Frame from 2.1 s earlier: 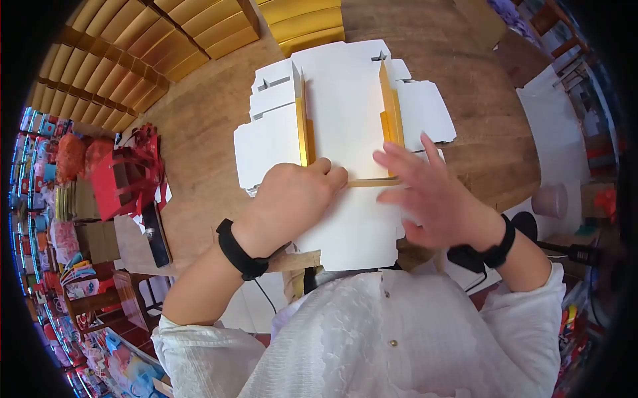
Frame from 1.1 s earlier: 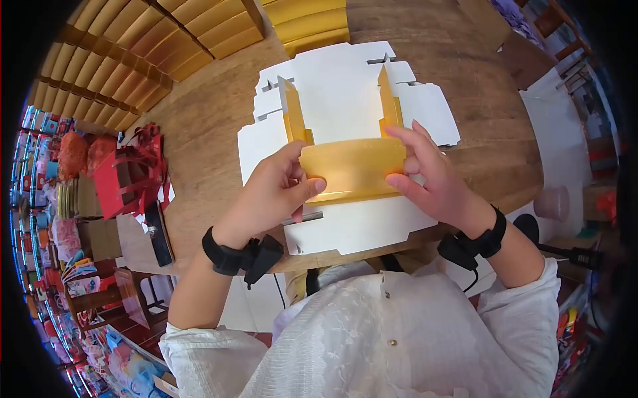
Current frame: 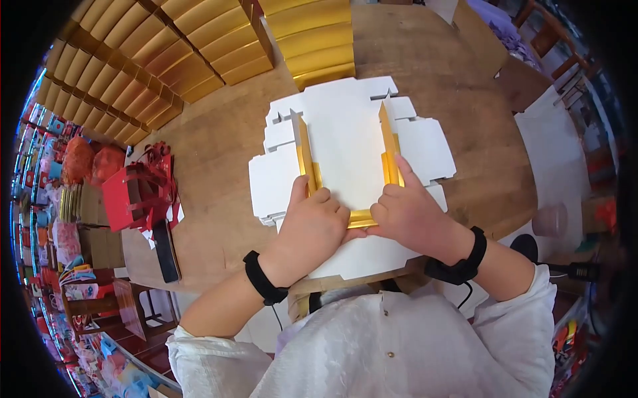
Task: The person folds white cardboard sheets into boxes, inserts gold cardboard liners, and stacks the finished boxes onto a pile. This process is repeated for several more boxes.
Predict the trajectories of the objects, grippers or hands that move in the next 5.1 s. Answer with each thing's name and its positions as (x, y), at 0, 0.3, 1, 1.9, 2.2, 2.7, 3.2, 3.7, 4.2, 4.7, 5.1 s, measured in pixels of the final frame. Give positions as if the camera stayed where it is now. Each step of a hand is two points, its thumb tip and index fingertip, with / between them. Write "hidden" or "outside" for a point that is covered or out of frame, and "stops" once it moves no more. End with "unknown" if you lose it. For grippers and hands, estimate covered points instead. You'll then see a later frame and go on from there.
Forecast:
gold and white cardboard box: (347, 164) (342, 161) (387, 124) (348, 179) (342, 176) (343, 178) (341, 176) (341, 177) (349, 190) (348, 190) (350, 204)
left hand: (358, 232)/(338, 223) (359, 238)/(333, 228) (284, 203)/(309, 160) (313, 234)/(327, 216) (318, 225)/(323, 215) (318, 212)/(317, 210) (321, 227)/(323, 224) (310, 237)/(328, 218) (319, 238)/(316, 230) (328, 236)/(322, 233) (322, 261)/(330, 246)
right hand: (372, 229)/(387, 222) (365, 231)/(383, 225) (394, 194)/(379, 167) (411, 198)/(389, 193) (395, 204)/(393, 198) (370, 217)/(370, 220) (383, 208)/(367, 209) (380, 213)/(389, 206) (379, 225)/(388, 230) (390, 254)/(395, 256) (384, 250)/(386, 248)

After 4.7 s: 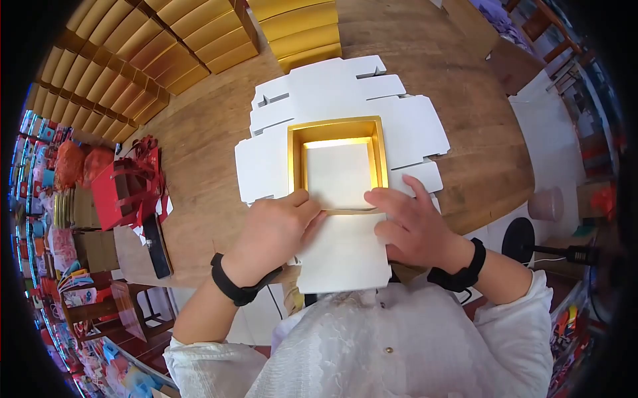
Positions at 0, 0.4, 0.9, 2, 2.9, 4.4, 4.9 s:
gold and white cardboard box: (338, 169) (339, 183) (340, 180) (339, 176) hidden outside outside
left hand: (318, 217)/(311, 215) (312, 242)/(320, 226) (329, 235)/(326, 197) (342, 235)/(318, 223) outside outside (346, 270)/(346, 222)
right hand: (385, 235)/(391, 237) (378, 230)/(381, 228) (380, 218)/(367, 161) (364, 227)/(374, 220) unknown

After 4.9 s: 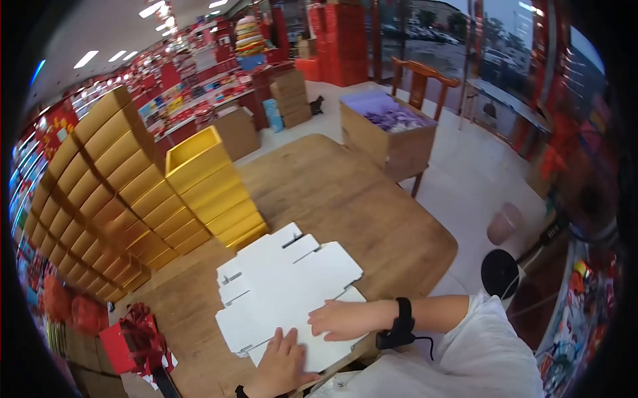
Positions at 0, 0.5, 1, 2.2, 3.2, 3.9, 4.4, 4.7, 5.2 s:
left hand: (317, 376)/(304, 347) (313, 376)/(302, 350) (309, 375)/(300, 348) (295, 350)/(294, 335) (290, 349)/(291, 332) (286, 329)/(285, 323) (280, 317)/(274, 312) (284, 326)/(279, 318) (284, 354)/(285, 337)
right hand: (327, 339)/(317, 334) (337, 354)/(327, 344) (341, 348)/(325, 331) (326, 328)/(316, 316) (329, 326)/(322, 321) (313, 311)/(313, 308) (306, 301)/(305, 293) (311, 308)/(310, 302) (329, 326)/(322, 322)

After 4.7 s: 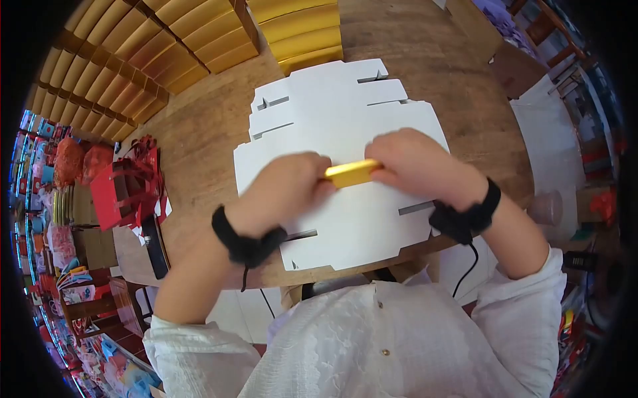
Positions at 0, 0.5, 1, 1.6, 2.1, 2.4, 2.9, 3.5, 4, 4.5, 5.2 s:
gold and white cardboard box blank: (339, 141) (336, 148) (337, 147) (341, 141) (339, 135) (341, 136) (405, 201) (355, 167) (343, 155) stops
left hand: (330, 189)/(325, 176) (314, 231)/(324, 207) (316, 231)/(326, 206) (323, 216)/(329, 198) (332, 188)/(325, 151) (322, 190)/(312, 150) (274, 185)/(305, 179) (357, 246)/(378, 204) (333, 202)/(319, 190) (329, 196)/(324, 192) (327, 224)/(336, 201)
right hand: (377, 176)/(377, 167) (391, 211)/(386, 203) (392, 209)/(386, 199) (385, 198)/(387, 196) (374, 175)/(353, 139) (387, 171)/(370, 135) (479, 181)/(458, 162) (393, 267)/(379, 249) (390, 185)/(375, 146) (383, 191)/(393, 185) (389, 215)/(381, 205)

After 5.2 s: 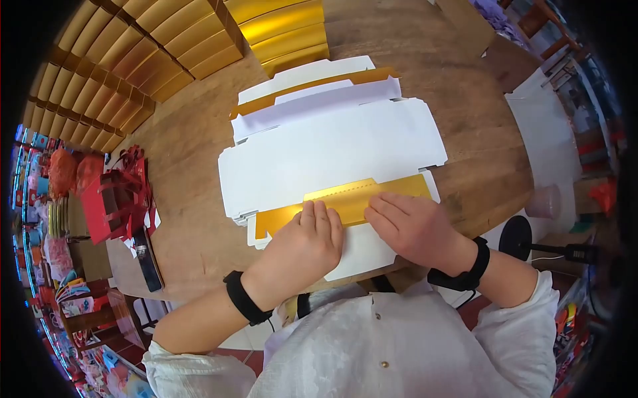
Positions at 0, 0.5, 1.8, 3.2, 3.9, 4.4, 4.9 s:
gold and white cardboard box blank: (332, 159) (332, 156) (330, 137) (317, 173) (328, 168) (332, 174) (332, 180)
left hand: (316, 233)/(325, 209) (317, 236)/(327, 211) (324, 176)/(336, 159) (304, 208)/(300, 200) (293, 222)/(301, 204) (313, 224)/(310, 217) (318, 228)/(316, 222)
right hand: (383, 222)/(373, 212) (382, 221)/(380, 214) (351, 220)/(329, 206) (359, 181)/(359, 176) (364, 192)/(374, 198) (371, 217)/(381, 209) (383, 261)/(377, 248)

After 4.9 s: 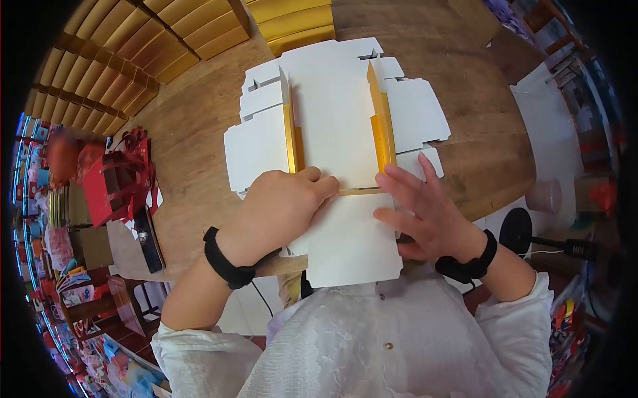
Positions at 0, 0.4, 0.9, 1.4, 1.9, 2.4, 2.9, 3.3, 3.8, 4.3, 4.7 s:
gold and white cardboard box blank: (339, 151) (338, 145) (339, 134) (339, 135) (336, 134) (347, 113) (322, 121) (326, 110) (330, 125) (326, 130) (338, 160)
left hand: (324, 198)/(323, 193) (312, 205)/(333, 195) (321, 192)/(311, 152) (327, 210)/(322, 195) (350, 213)/(317, 202) (257, 163)/(280, 127) (256, 160)/(280, 132) (293, 136)/(290, 133) (310, 171)/(307, 171) (290, 201)/(313, 176) (310, 210)/(303, 206)
right hand: (389, 236)/(384, 220) (386, 200)/(392, 199) (382, 184)/(377, 126) (375, 207)/(385, 193) (367, 203)/(375, 192) (361, 222)/(346, 184) (383, 148)/(360, 123) (368, 144)/(374, 143) (376, 152)/(380, 152) (374, 165)/(379, 155) (379, 211)/(379, 202)

